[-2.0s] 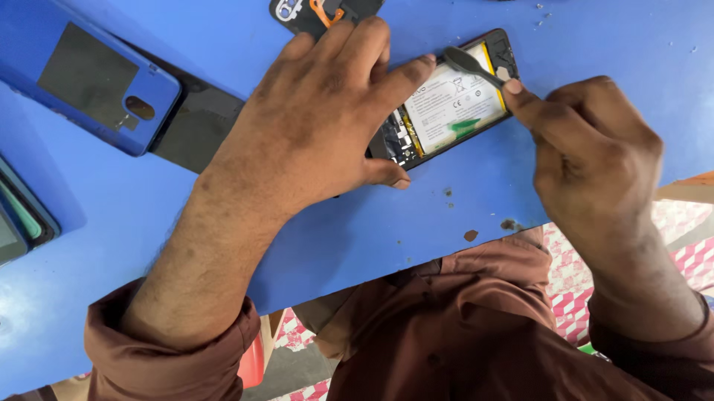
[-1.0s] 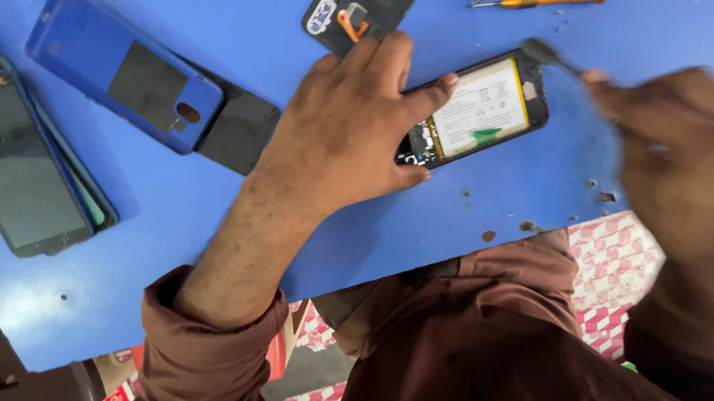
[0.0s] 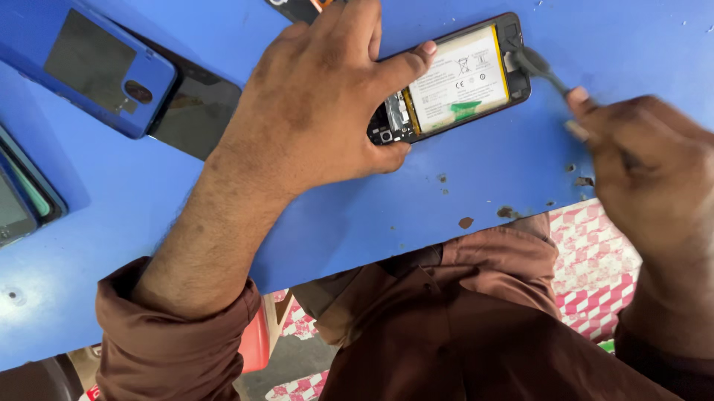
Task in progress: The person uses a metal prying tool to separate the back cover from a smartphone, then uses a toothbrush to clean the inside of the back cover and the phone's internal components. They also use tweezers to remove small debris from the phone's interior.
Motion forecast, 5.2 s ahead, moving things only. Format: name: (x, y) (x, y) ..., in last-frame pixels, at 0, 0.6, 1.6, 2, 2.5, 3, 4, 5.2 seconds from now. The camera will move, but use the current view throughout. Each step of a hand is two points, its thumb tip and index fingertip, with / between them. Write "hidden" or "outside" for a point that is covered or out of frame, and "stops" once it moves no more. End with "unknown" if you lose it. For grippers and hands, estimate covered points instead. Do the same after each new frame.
dark toothbrush: (551, 77) (457, 136) (468, 66) (456, 108) (500, 84) (478, 127) (467, 128) (544, 74)
opened smartphone with white battery: (442, 82) (444, 85) (432, 90) (441, 85) (435, 84) (442, 71) (442, 63) (439, 72)
left hand: (397, 148)/(418, 57) (405, 148)/(422, 52) (402, 145)/outside (401, 150)/(384, 47) (404, 144)/(389, 16) (408, 138)/(393, 30) (404, 132)/(382, 39) (404, 140)/(383, 36)
right hand: (580, 139)/(571, 133) (517, 156)/(480, 137) (494, 117)/(489, 114) (521, 140)/(483, 129) (540, 144)/(511, 134) (531, 150)/(529, 163) (522, 156)/(512, 149) (592, 119)/(568, 111)

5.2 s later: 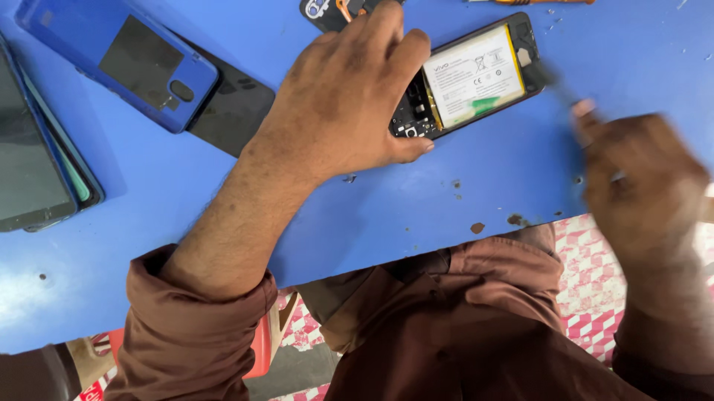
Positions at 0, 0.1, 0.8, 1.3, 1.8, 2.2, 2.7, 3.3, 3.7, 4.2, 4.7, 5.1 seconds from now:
dark toothbrush: (560, 89) (588, 76) (544, 68) (511, 90) (520, 87) (484, 85) (466, 89) (499, 67) (456, 114) (471, 138) (492, 181) (477, 145)
opened smartphone with white battery: (461, 81) (470, 72) (468, 75) (470, 81) (464, 78) (462, 75) (468, 74) (466, 74) (465, 76) (474, 79) stops
left hand: (423, 144)/(412, 46) (426, 141)/(414, 52) (424, 146)/(420, 43) (420, 152)/(419, 40) (418, 151)/(428, 30) (418, 149)/(421, 23) (417, 150)/(424, 29) (418, 147)/(424, 31) (420, 149)/(426, 11) (425, 148)/(427, 35) (425, 148)/(427, 44) (424, 150)/(427, 44)
right hand: (604, 133)/(582, 124) (623, 120)/(607, 104) (570, 112)/(566, 111) (544, 116)/(532, 110) (548, 117)/(541, 112) (527, 128)/(515, 115) (499, 128)/(489, 119) (525, 120)/(512, 101) (493, 156)/(474, 115) (505, 199)/(493, 156) (508, 258)/(518, 189) (522, 184)/(513, 168)

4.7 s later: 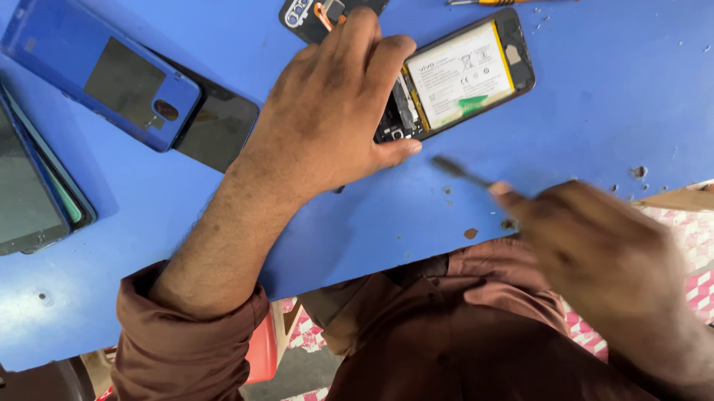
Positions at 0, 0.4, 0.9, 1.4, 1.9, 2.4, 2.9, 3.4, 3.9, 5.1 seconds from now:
dark toothbrush: (473, 178) (456, 144) (565, 87) (509, 118) (520, 104) (516, 92) (515, 64) (552, 77) (566, 61) (580, 103)
opened smartphone with white battery: (450, 79) (450, 80) (447, 78) (449, 77) (444, 86) (441, 101) (438, 107) (436, 112) (436, 102) (437, 105)
left hand: (407, 151)/(396, 50) (406, 152)/(397, 50) (404, 149)/(398, 49) (406, 146)/(402, 44) (397, 153)/(400, 51) (392, 157)/(409, 62) (392, 158)/(402, 41) (392, 162)/(394, 45) (391, 161)/(395, 60) (391, 158)/(399, 66)
right hand: (495, 253)/(498, 183) (504, 179)/(493, 164) (585, 122)/(580, 119) (565, 146)/(549, 152) (572, 117)/(564, 124) (551, 101)/(557, 113) (547, 91)/(541, 85) (570, 103)/(562, 103) (588, 105)/(580, 101) (608, 136)/(596, 134)

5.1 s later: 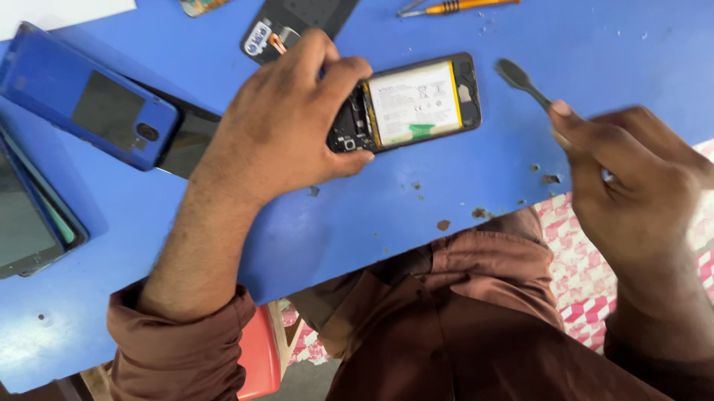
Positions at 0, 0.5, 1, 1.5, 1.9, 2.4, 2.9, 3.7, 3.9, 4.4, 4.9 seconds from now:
dark toothbrush: (535, 94) (503, 151) (489, 135) (492, 109) (426, 156) (457, 138) (532, 101) (415, 148) (399, 148) (359, 143) (350, 149)
opened smartphone with white battery: (400, 105) (403, 107) (405, 109) (403, 107) (397, 109) (394, 105) (400, 98) (388, 104) (382, 114) (377, 118) (372, 123)
left hand: (363, 159)/(359, 69) (363, 162)/(360, 69) (366, 163)/(358, 70) (368, 160)/(352, 68) (364, 163)/(351, 70) (366, 158)/(342, 72) (360, 158)/(346, 72) (357, 163)/(331, 81) (355, 173)/(330, 79) (354, 171)/(325, 77) (353, 178)/(321, 69)
right hand: (566, 124)/(553, 123) (549, 181)/(542, 176) (529, 164)/(523, 166) (516, 147)/(511, 160) (467, 164)/(458, 159) (495, 147)/(493, 149) (549, 140)/(548, 136) (467, 157)/(462, 154) (441, 168)/(429, 158) (409, 156)/(402, 154) (385, 159)/(392, 160)

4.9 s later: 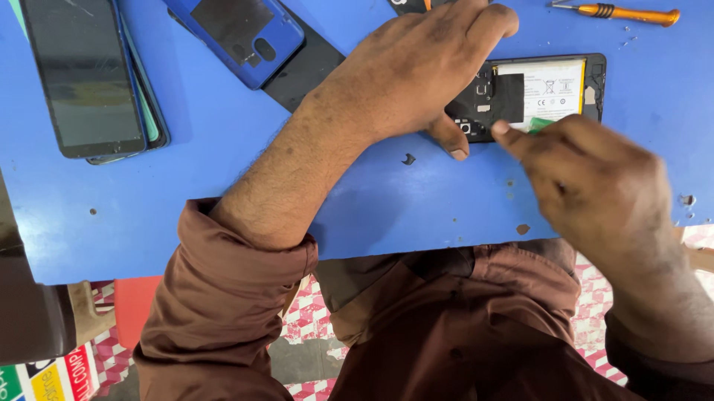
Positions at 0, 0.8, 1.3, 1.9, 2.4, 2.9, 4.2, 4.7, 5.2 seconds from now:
dark toothbrush: (480, 120) (502, 144) (510, 146) (508, 170) (510, 150) (495, 104) (479, 167) (576, 128) (513, 131)
left hand: (464, 151)/(504, 27) (449, 152)/(491, 50) (456, 145)/(488, 54) (453, 135)/(493, 52) (455, 131)/(490, 67) (459, 120)/(494, 67) (471, 88)/(469, 77) (460, 94)/(477, 79) (459, 109)/(501, 65)
right hand: (518, 139)/(521, 143) (538, 178)/(528, 159) (546, 177)/(529, 156) (554, 196)/(544, 181) (536, 196)/(544, 182) (532, 148)/(527, 140) (523, 207)/(519, 193) (591, 180)/(582, 167) (566, 153)/(559, 145)

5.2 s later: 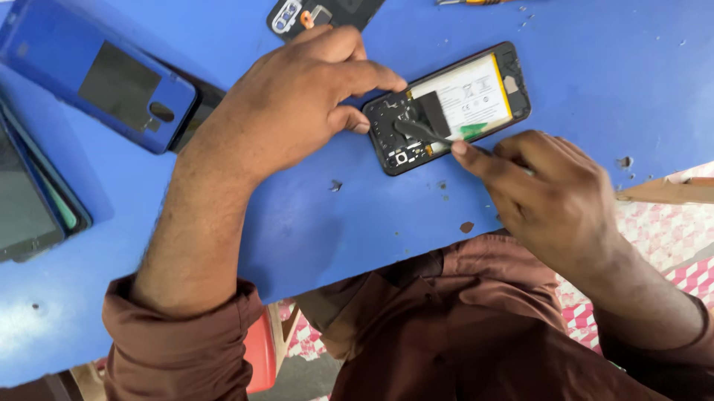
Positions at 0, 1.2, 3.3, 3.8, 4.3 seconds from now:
dark toothbrush: (436, 138) (525, 93) hidden hidden hidden
opened smartphone with white battery: (446, 108) (388, 123) stops
left hand: (375, 131)/(401, 82) (351, 193)/(357, 72) outside (249, 253)/(207, 244) (228, 230)/(182, 221)
right hand: (490, 149)/(482, 143) (532, 158)/(532, 127) unknown

